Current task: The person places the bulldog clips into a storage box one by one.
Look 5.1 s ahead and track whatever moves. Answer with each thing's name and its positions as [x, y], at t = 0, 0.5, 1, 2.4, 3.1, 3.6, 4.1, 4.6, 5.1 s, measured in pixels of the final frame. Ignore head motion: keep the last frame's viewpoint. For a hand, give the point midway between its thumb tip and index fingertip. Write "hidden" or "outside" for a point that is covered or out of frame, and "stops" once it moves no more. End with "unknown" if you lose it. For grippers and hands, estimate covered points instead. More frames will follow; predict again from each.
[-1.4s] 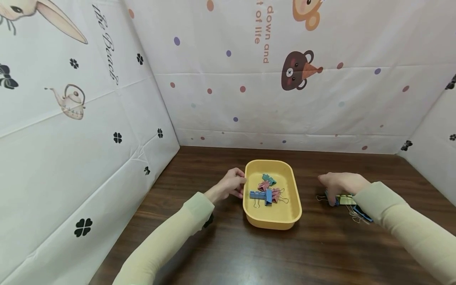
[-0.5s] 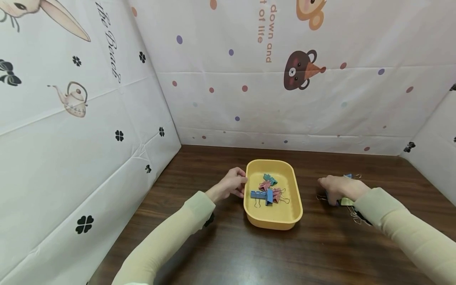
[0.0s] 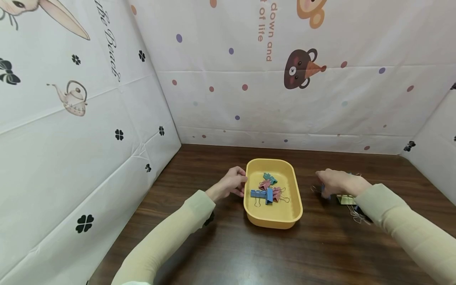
small blue bulldog clip: [323, 190] [317, 181] [310, 172] [283, 173] [282, 179] stops
right hand: [325, 192] [318, 183] [310, 175] [281, 175] [280, 173] [300, 159] [325, 163] [338, 174] [342, 180]

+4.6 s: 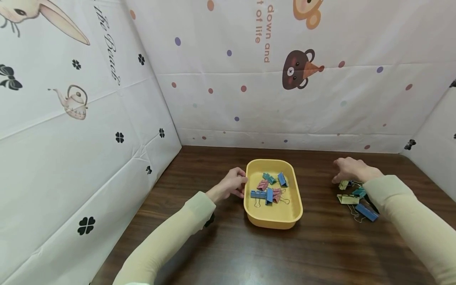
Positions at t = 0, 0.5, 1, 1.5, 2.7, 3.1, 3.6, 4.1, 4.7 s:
small yellow bulldog clip: [343, 185] [340, 183] hidden hidden hidden [326, 170] [310, 165] [298, 162] [287, 167]
right hand: [338, 173] [342, 179] [342, 179] [344, 180] [341, 166] [329, 164] [314, 160] [302, 157] [287, 164]

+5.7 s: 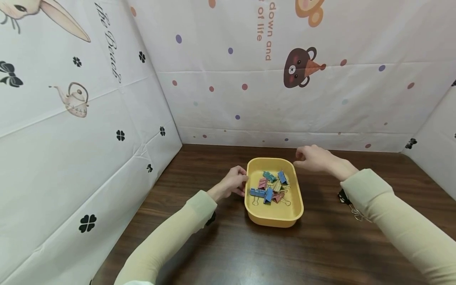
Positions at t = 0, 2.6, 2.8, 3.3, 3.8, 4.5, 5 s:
large yellow bulldog clip: hidden hidden [339, 190] [331, 185] [322, 180] [306, 175] [293, 174]

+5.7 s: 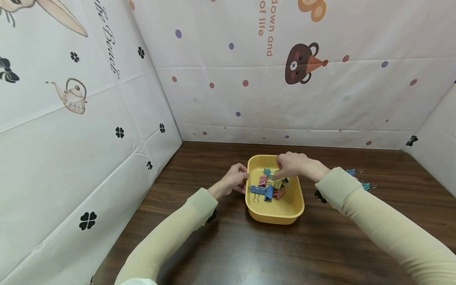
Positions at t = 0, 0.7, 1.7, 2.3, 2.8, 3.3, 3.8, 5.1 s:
small blue bulldog clip: [351, 172] [351, 172] [351, 172] [348, 174] [345, 172] [343, 171] [332, 164] [303, 155]
right hand: [280, 175] [299, 161] [347, 167] [352, 170] unknown

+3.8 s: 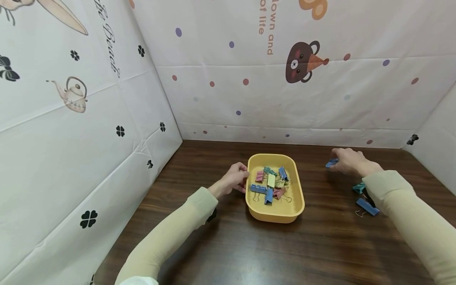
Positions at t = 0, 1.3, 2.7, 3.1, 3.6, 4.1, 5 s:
small blue bulldog clip: [332, 163] [303, 154] [276, 172] stops
right hand: [334, 163] [304, 154] [280, 157] [294, 155] [335, 168] [356, 178] [365, 185]

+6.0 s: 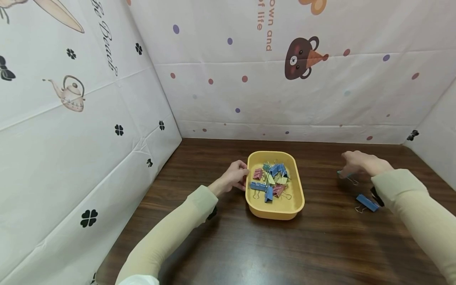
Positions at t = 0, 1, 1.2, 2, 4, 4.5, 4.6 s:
teal bulldog clip: hidden [320, 161] [315, 159] [291, 162] [280, 175] stops

